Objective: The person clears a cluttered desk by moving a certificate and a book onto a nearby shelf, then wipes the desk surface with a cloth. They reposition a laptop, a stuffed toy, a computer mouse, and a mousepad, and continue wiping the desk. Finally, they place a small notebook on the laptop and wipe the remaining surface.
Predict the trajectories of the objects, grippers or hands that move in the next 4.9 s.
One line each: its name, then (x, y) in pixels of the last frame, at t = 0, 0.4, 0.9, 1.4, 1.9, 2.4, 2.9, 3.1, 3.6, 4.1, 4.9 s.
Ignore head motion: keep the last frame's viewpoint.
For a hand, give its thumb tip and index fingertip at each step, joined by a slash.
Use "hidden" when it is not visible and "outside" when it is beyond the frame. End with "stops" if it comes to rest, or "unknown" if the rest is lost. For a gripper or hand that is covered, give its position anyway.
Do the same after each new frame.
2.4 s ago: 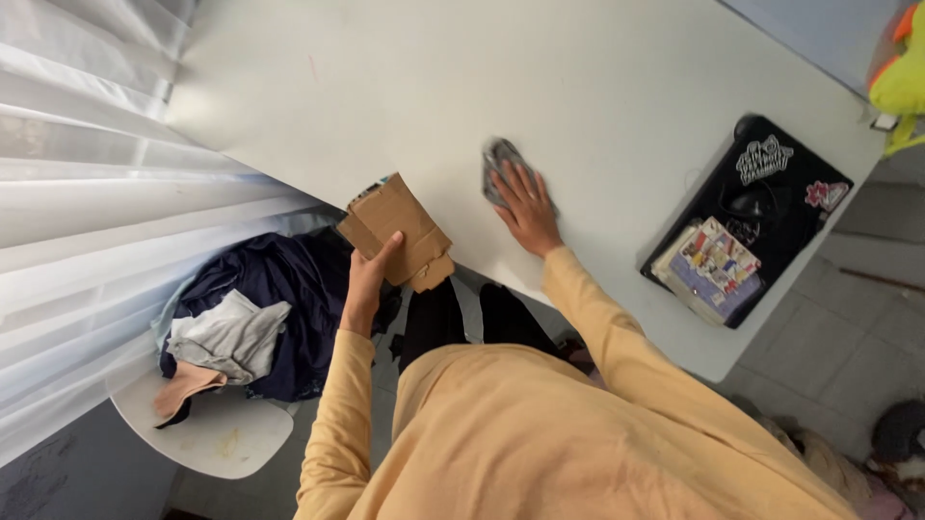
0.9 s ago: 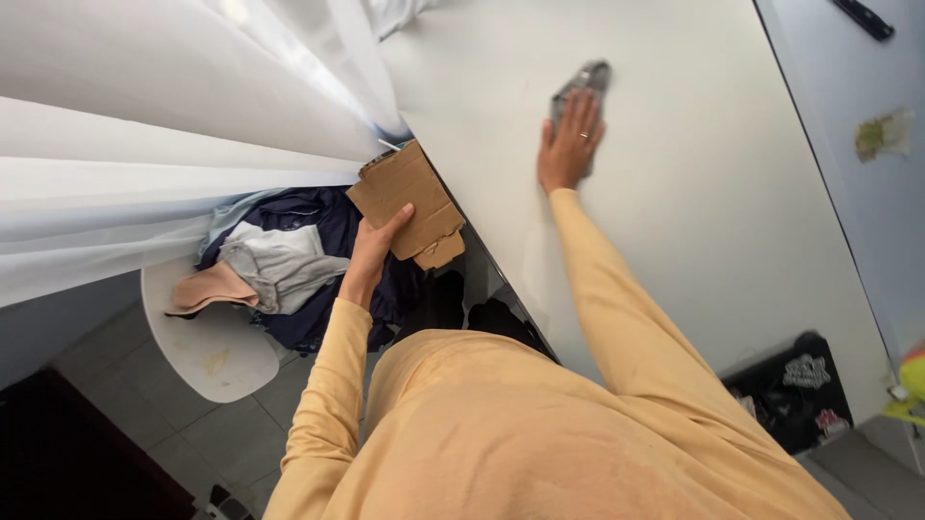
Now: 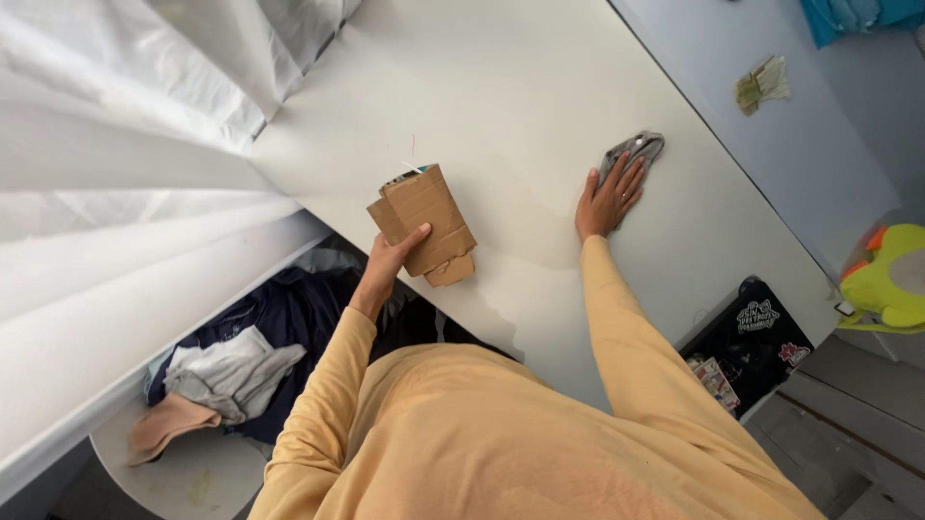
grey cloth: (629, 163) (582, 13) (430, 209) (377, 88) (328, 205) (566, 174) (590, 85) outside (444, 69) outside (345, 209)
small brown cardboard box: (425, 222) (399, 226) (375, 241) (327, 289) (343, 303) (431, 226) (402, 176) (360, 173) (329, 176) (290, 218) (265, 232)
left hand: (436, 221)/(420, 217) (400, 224)/(393, 217) (379, 239)/(367, 232) (329, 291)/(317, 287) (344, 304)/(331, 296) (442, 226)/(427, 218) (414, 175)/(399, 168) (354, 174)/(360, 169) (321, 175)/(331, 167) (281, 213)/(293, 204) (272, 233)/(260, 227)
right hand: (592, 168)/(627, 150) (544, 34)/(574, 7) (425, 229)/(409, 209) (358, 122)/(362, 86) (341, 224)/(312, 204) (557, 197)/(574, 168) (543, 96)/(583, 70) (454, 21)/outside (414, 96)/(421, 53) outside (319, 238)/(302, 227)

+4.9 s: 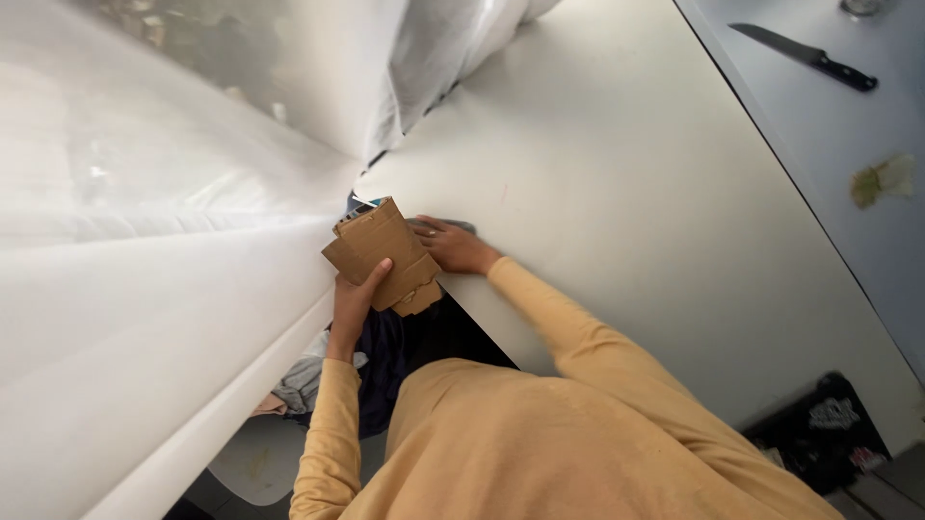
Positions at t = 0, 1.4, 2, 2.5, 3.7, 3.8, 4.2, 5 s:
grey cloth: (442, 230) (469, 281) (574, 188) (487, 239) (634, 220) (552, 238) (635, 300) (695, 349)
small brown cardboard box: (383, 256) (387, 266) (428, 283) (444, 280) (499, 265) (510, 263) (543, 264) (601, 252)
left hand: (394, 259)/(374, 249) (400, 273)/(378, 260) (448, 287)/(422, 272) (470, 286)/(441, 269) (525, 283)/(503, 264) (536, 280)/(514, 263) (566, 282)/(551, 262) (626, 270)/(611, 256)
right hand: (417, 257)/(400, 245) (445, 296)/(439, 294) (556, 209)/(561, 183) (492, 258)/(476, 248) (631, 241)/(646, 221) (573, 261)/(571, 231) (639, 322)/(643, 305) (736, 369)/(739, 362)

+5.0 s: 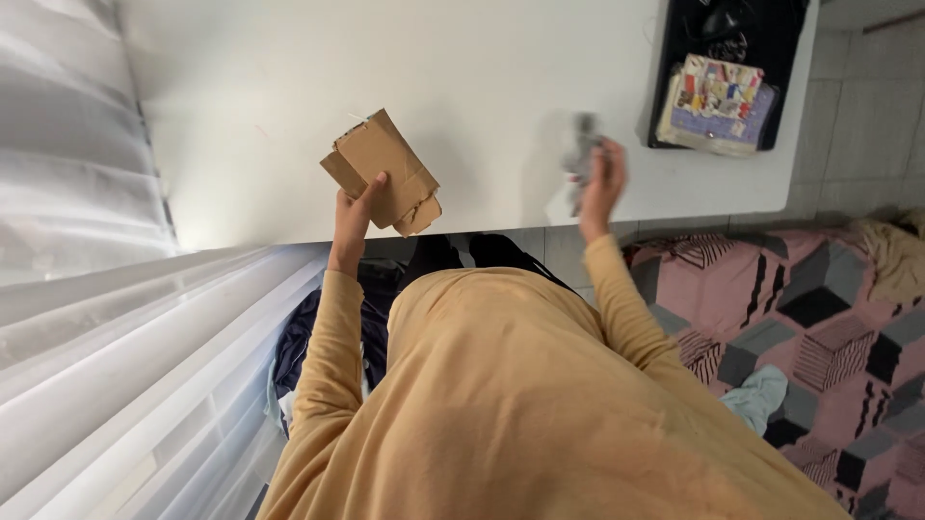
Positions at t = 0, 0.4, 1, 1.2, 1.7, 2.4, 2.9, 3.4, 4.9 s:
grey cloth: (581, 159) (320, 169) (335, 157) (335, 157) (335, 157) (335, 157) (335, 157) (335, 157) (294, 111)
small brown cardboard box: (382, 170) (307, 185) (322, 188) (322, 188) (322, 188) (322, 188) (322, 188) (322, 188) (260, 186)
black laptop stacked with notebook and mouse: (730, 43) (730, 43) (730, 43) (730, 43) (730, 43) (699, 84) (633, 51) (485, 64) (514, 49)
left hand: (387, 172)/(381, 169) (333, 185)/(325, 181) (291, 135)/(243, 120) (399, 55)/(376, 23) outside outside outside/(512, 19) (385, 85)/(380, 101) (306, 150)/(291, 112)
right hand: (595, 150)/(601, 139) (333, 215)/(321, 187) (546, 121)/(546, 104) (660, 154)/(658, 154) (691, 185)/(671, 188) (733, 159)/(675, 176) (713, 85)/(687, 114) (572, 11)/(591, 47) (606, 81)/(615, 72)

